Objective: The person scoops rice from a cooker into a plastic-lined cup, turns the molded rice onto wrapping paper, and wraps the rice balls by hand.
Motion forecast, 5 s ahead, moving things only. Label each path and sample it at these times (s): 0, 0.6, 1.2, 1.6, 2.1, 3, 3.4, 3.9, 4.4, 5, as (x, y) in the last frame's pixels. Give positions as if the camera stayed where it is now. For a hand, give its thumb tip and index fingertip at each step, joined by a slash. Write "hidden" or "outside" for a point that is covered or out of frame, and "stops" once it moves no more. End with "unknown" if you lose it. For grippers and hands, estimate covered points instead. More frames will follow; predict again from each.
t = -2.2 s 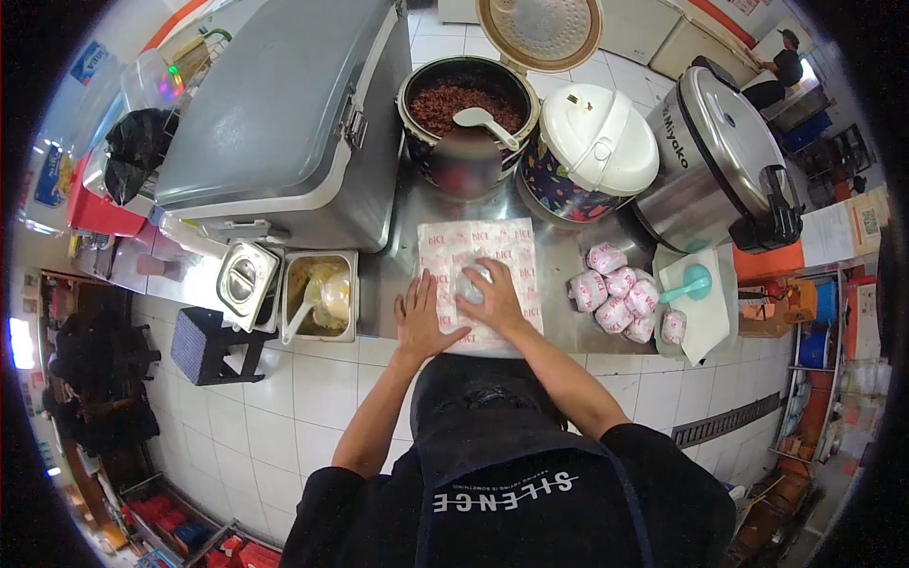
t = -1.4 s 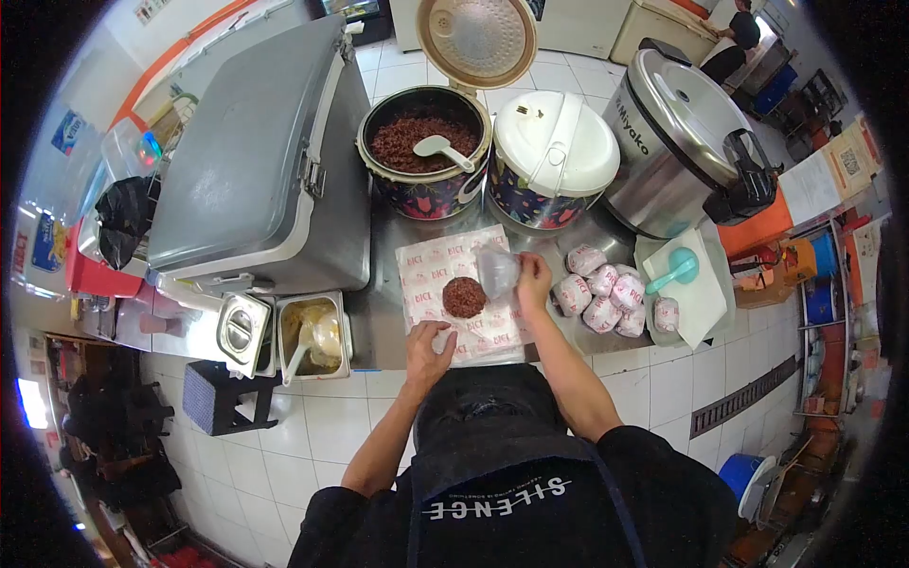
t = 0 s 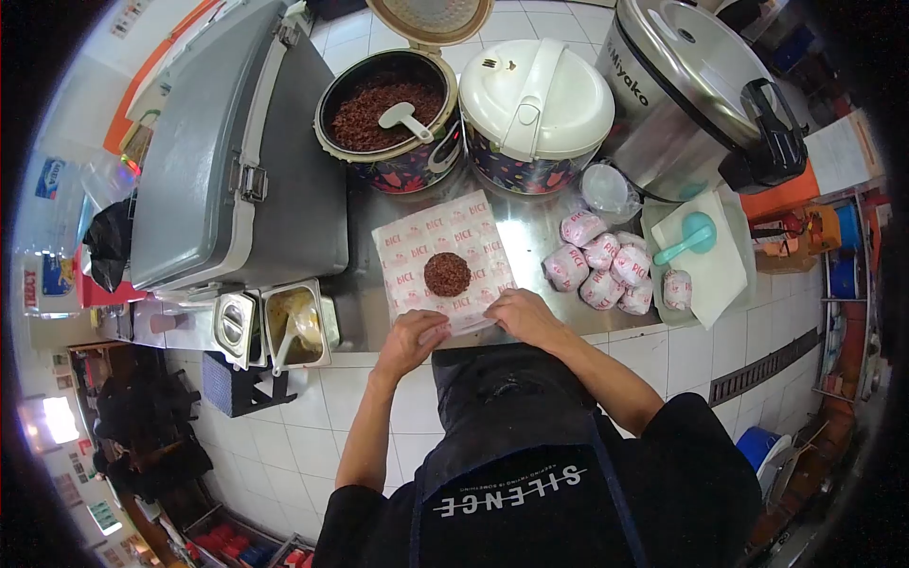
left hand: (447, 333)/(443, 323) (439, 336)/(437, 329) (419, 342)/(424, 329) (392, 304)/(398, 310) (449, 318)/(452, 301) (450, 304)/(450, 287) (448, 305)/(448, 288) (452, 304)/(449, 292) (444, 309)/(444, 303) (419, 298)/(413, 284)
right hand: (498, 323)/(490, 315) (491, 329)/(492, 322) (506, 324)/(505, 316) (497, 282)/(495, 279) (484, 262)/(489, 259) (439, 230)/(443, 219) (441, 243)/(432, 229) (456, 293)/(447, 281) (457, 302)/(452, 289) (483, 279)/(484, 267)

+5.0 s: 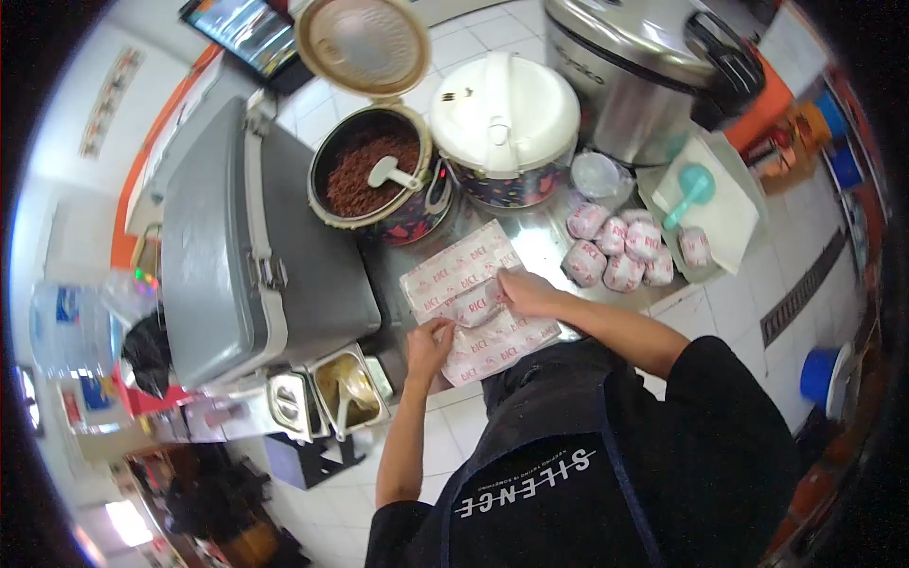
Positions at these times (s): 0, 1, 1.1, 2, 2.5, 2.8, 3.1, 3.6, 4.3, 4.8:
plastic-lined cup: (596, 176) (596, 176) (596, 176) (596, 176) (596, 176) (596, 176) (596, 175) (514, 270) (411, 273) (399, 240)
white rice paddle: (392, 173) (392, 173) (392, 173) (392, 173) (392, 173) (392, 173) (392, 173) (392, 173) (361, 142) (360, 146)
printed rice wrapping paper: (476, 304) (490, 310) (484, 348) (477, 353) (466, 342) (533, 234) (541, 225) stops
left hand: (456, 334)/(447, 322) (470, 325)/(466, 315) (467, 352)/(455, 342) (481, 363)/(476, 350) (429, 344)/(451, 322) (461, 327)/(481, 306) (453, 333)/(465, 319) (433, 320)/(453, 298) (352, 291)/(372, 265) (334, 262)/(356, 239)
right hand: (510, 298)/(507, 287) (515, 305)/(493, 292) (499, 340)/(487, 336) (493, 356)/(474, 324) (485, 372)/(467, 330) (526, 243)/(545, 217) (576, 194)/(588, 178) (502, 300)/(523, 217) (356, 131)/(361, 129) (361, 134)/(354, 133)

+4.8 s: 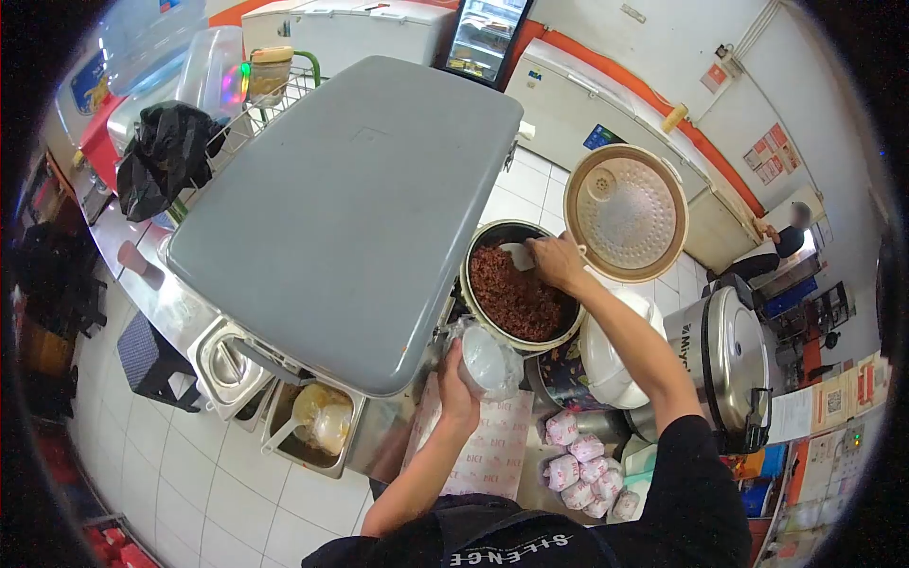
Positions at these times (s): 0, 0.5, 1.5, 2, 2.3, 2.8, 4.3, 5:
plastic-lined cup: (487, 361) (484, 359) (486, 356) (485, 332) (526, 269) (518, 281) (461, 372) (533, 306)
white rice paddle: (520, 254) (515, 256) (518, 286) (542, 270) (553, 268) (580, 262) (513, 300) (581, 272)
molded red rice ball: hidden hidden hidden hidden (542, 248) (513, 277) (454, 370) (527, 304)
left hand: (451, 340)/(471, 333) (449, 337)/(472, 330) (452, 334)/(466, 326) (469, 317)/(455, 313) (530, 246)/(499, 249) (477, 275)/(513, 250) (422, 365)/(455, 343) (505, 292)/(530, 277)
right hand: (539, 253)/(532, 243) (534, 260)/(525, 250) (528, 303)/(519, 290) (555, 282)/(537, 269) (579, 272)/(570, 248) (618, 289)/(600, 269) (539, 307)/(537, 300) (618, 318)/(620, 277)

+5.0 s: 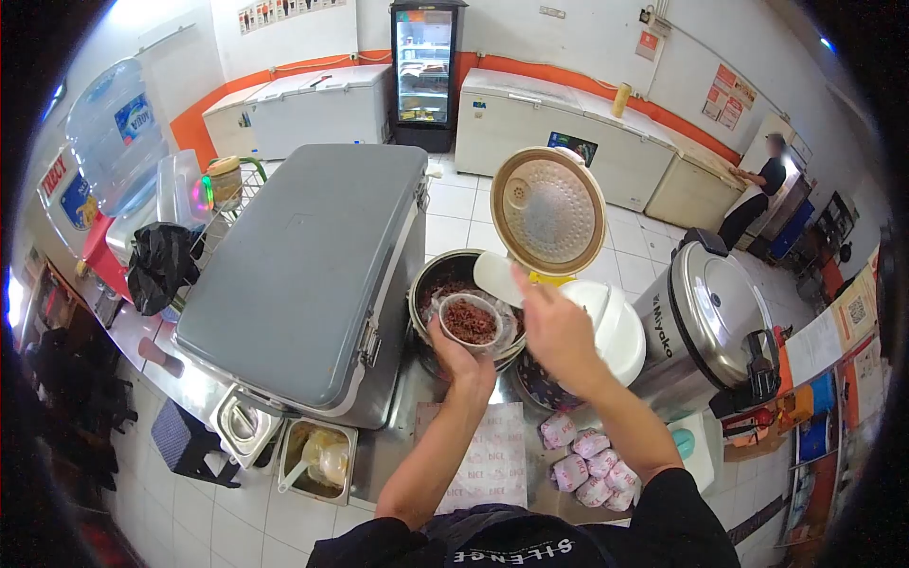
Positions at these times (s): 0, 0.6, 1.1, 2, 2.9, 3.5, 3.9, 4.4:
plastic-lined cup: (470, 321) (453, 342) (424, 395) (493, 456) (620, 424) (614, 416) stops
white rice paddle: (500, 278) (460, 348) (474, 312) (489, 322) stops
molded red rice ball: (469, 321) (445, 358) (421, 404) hidden (480, 474) stops
left hand: (434, 314)/(457, 296) (413, 336)/(441, 316) (379, 394)/(409, 373) (457, 513)/(419, 472) (464, 515)/(458, 505) (462, 501)/(459, 497) (442, 508)/(444, 500) (428, 492)/(430, 491)
right hand: (531, 310)/(520, 272) (484, 369)/(477, 347) (491, 321)/(494, 309) (487, 462)/(500, 437) (640, 423)/(633, 420) (498, 504)/(494, 492) (515, 502)/(512, 495) (521, 481)/(520, 486)

